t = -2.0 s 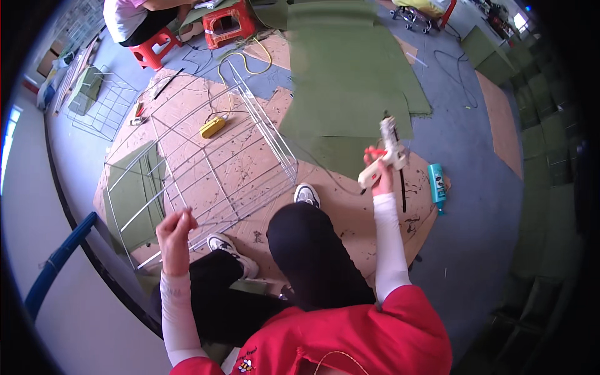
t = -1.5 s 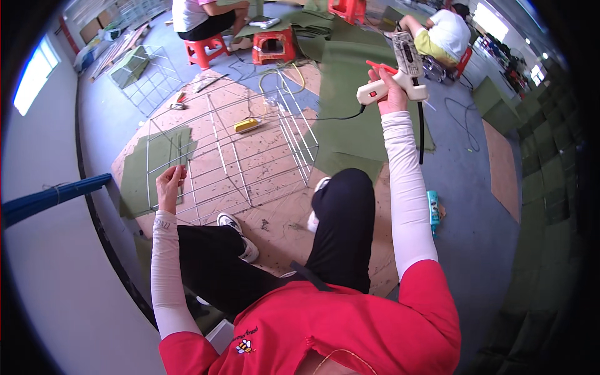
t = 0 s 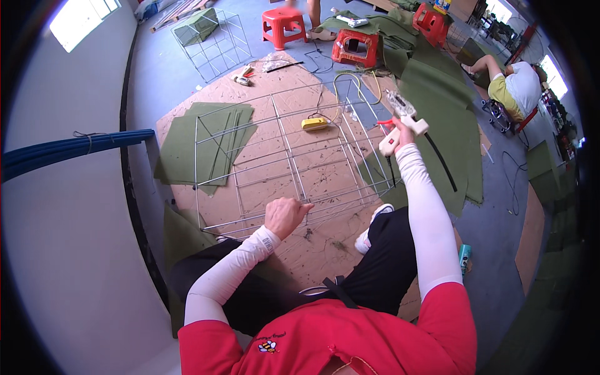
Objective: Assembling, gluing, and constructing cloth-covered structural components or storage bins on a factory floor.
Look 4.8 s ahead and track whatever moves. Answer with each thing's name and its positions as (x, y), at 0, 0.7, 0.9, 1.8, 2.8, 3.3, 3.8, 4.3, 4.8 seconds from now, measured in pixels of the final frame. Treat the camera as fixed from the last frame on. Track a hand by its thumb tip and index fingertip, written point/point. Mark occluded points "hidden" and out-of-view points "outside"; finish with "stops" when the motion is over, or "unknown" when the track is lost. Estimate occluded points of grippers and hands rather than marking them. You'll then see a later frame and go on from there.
white hot glue gun: (405, 120) (382, 113) (382, 111) (469, 136) (408, 155) (409, 158) (399, 162) (395, 163) (391, 162)
left hand: (312, 207)/(297, 212) (298, 211)/(283, 218) (297, 206)/(283, 212) (284, 205)/(274, 207) (289, 207)/(281, 207) (287, 208)/(278, 206) (284, 207)/(274, 203) (285, 210)/(276, 209) (281, 212)/(272, 209)
right hand: (393, 117)/(394, 119) (368, 110)/(370, 114) (367, 110)/(367, 112) (450, 144)/(456, 135) (397, 173)/(387, 163) (397, 176)/(389, 166) (388, 183)/(381, 172) (385, 186)/(379, 174) (381, 185)/(376, 177)

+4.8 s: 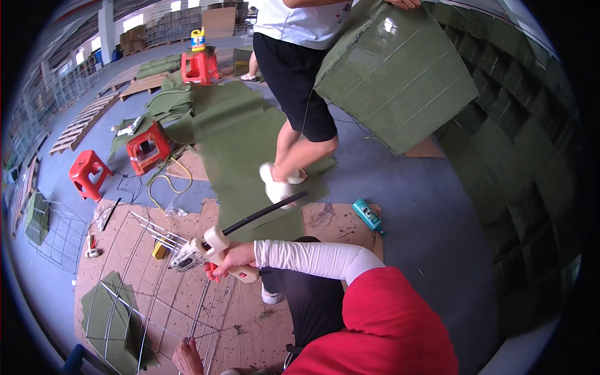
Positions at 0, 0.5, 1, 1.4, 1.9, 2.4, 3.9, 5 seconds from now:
white hot glue gun: (207, 250) (205, 251) (205, 245) (224, 215) (221, 210) (223, 191) (295, 146) (195, 208)
metal wire bin frame: (159, 302) (162, 296) (169, 295) (150, 301) (144, 298) (149, 301) (148, 302) (142, 305)
left hand: (195, 344)/(188, 347) (190, 341)/(187, 342) (183, 340)/(175, 340) (202, 329)/(179, 313) (162, 295)/(155, 297) (181, 291)/(173, 291) (185, 297)/(174, 295) outside/(156, 368)
right hand: (217, 274)/(210, 271) (212, 275)/(211, 272) (209, 268)/(210, 268) (218, 233)/(213, 234) (219, 229)/(215, 230) (219, 207)/(216, 203) (277, 150)/(274, 144) (191, 224)/(189, 220)

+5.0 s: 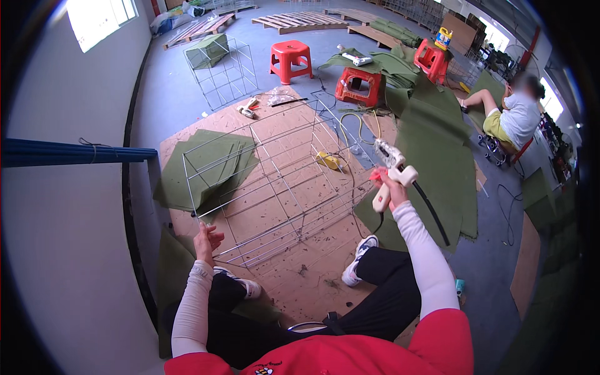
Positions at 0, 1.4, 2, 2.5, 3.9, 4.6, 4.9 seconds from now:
white hot glue gun: (395, 167) (277, 260) (268, 259) (269, 257) (287, 257) stops
metal wire bin frame: (270, 182) (270, 190) (288, 181) (287, 180) (295, 182) (292, 182) (289, 181)
left hand: (201, 223)/(215, 228) (200, 225)/(208, 224) (198, 225)/(203, 224) (195, 223)/(201, 225) (182, 210)/(188, 216) (174, 210)/(181, 210) (178, 211)/(183, 206)
right hand: (382, 173)/(380, 169) (273, 279)/(267, 273) (264, 280)/(262, 275) (267, 277)/(267, 277) (284, 279)/(280, 278) stops

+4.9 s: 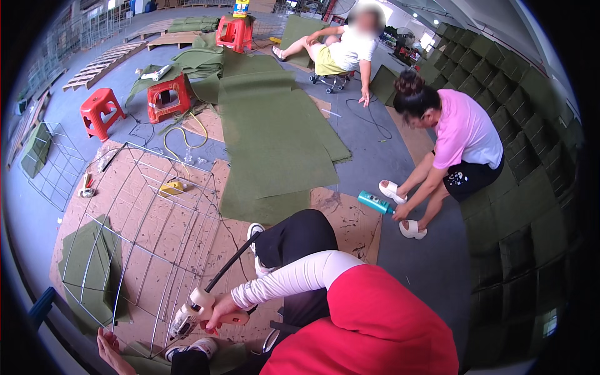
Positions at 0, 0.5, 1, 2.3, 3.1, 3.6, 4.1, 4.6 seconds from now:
left hand: (98, 336)/(98, 328) (104, 335)/(103, 331) (105, 336)/(106, 335) (106, 344)/(104, 342) stops

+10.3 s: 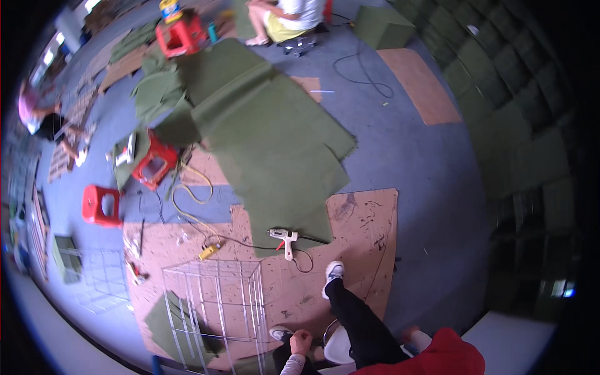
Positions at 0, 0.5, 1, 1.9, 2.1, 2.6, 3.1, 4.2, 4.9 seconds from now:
left hand: (309, 336)/(307, 335) (278, 299)/(277, 301) (295, 222)/(291, 224) (324, 91)/(329, 95) (322, 96)/(327, 101) (237, 25)/(240, 27) (289, 51)/(294, 51) (236, 29)/(238, 31) (236, 29)/(239, 31)
right hand: (401, 338)/(403, 336) (430, 268)/(429, 273) (398, 109)/(396, 113) (333, 2)/(331, 5) (286, 0)/(284, 4) (265, 9)/(266, 12) (232, 13)/(233, 15) (212, 27)/(212, 33) (213, 29)/(214, 32)

